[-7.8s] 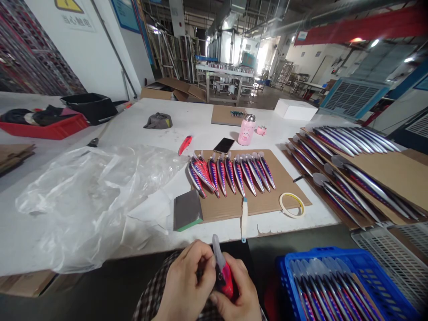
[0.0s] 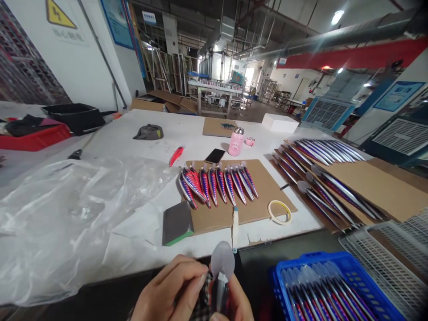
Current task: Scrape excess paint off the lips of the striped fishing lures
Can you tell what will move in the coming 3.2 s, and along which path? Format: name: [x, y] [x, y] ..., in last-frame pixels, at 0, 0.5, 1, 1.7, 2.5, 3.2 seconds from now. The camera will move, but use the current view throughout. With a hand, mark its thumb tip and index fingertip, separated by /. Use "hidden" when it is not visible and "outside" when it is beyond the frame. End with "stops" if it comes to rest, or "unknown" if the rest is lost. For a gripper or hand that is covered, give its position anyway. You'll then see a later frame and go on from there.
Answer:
striped fishing lure: hidden [216, 296] [216, 297] [217, 289] [211, 287] [211, 292]

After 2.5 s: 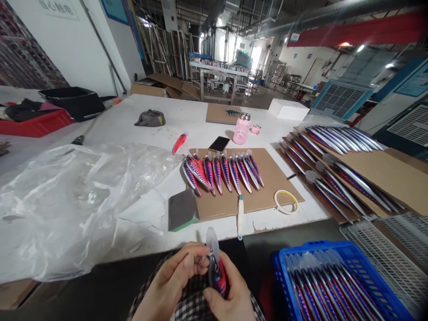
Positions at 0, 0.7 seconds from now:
left hand: [193, 254]/[204, 252] [204, 258]/[207, 254]

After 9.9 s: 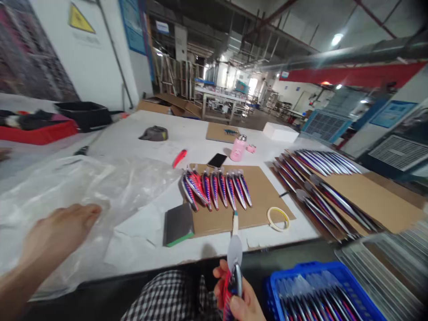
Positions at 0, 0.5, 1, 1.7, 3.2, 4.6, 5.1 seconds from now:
striped fishing lure: [233, 281] [230, 278] [219, 280] [220, 291] [216, 299] [214, 299] [214, 302]
right hand: [237, 305]/[223, 268] [227, 299]/[220, 267] [208, 300]/[215, 263] [214, 320]/[206, 274] outside/[212, 276] outside/[212, 278] outside/[205, 279]

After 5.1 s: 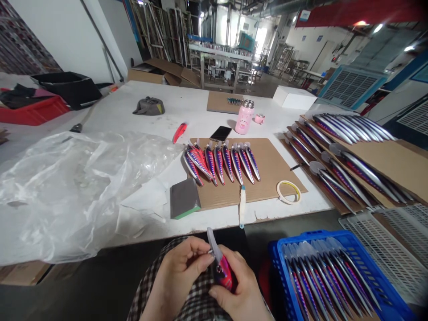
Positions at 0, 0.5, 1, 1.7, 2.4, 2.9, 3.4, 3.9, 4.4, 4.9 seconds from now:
striped fishing lure: [222, 267] [222, 266] [222, 265] [222, 265] [224, 265] [220, 251] [204, 253] [191, 254] stops
cream-handled scraper knife: [242, 206] [242, 206] [242, 206] [242, 206] [242, 206] [242, 206] [242, 206] [245, 216] [248, 235] [229, 216]
left hand: [209, 256]/[209, 254] [209, 252]/[213, 256] [209, 251]/[210, 262] [209, 251]/[208, 258] [209, 249]/[211, 248] [206, 263]/[201, 238] unknown
right hand: [217, 291]/[213, 247] [213, 289]/[214, 246] [215, 286]/[217, 247] [214, 288]/[214, 248] [212, 291]/[214, 246] [223, 270]/[207, 238] [223, 228]/[217, 212] [255, 219]/[239, 215] [254, 231]/[242, 232] [219, 222]/[217, 221]

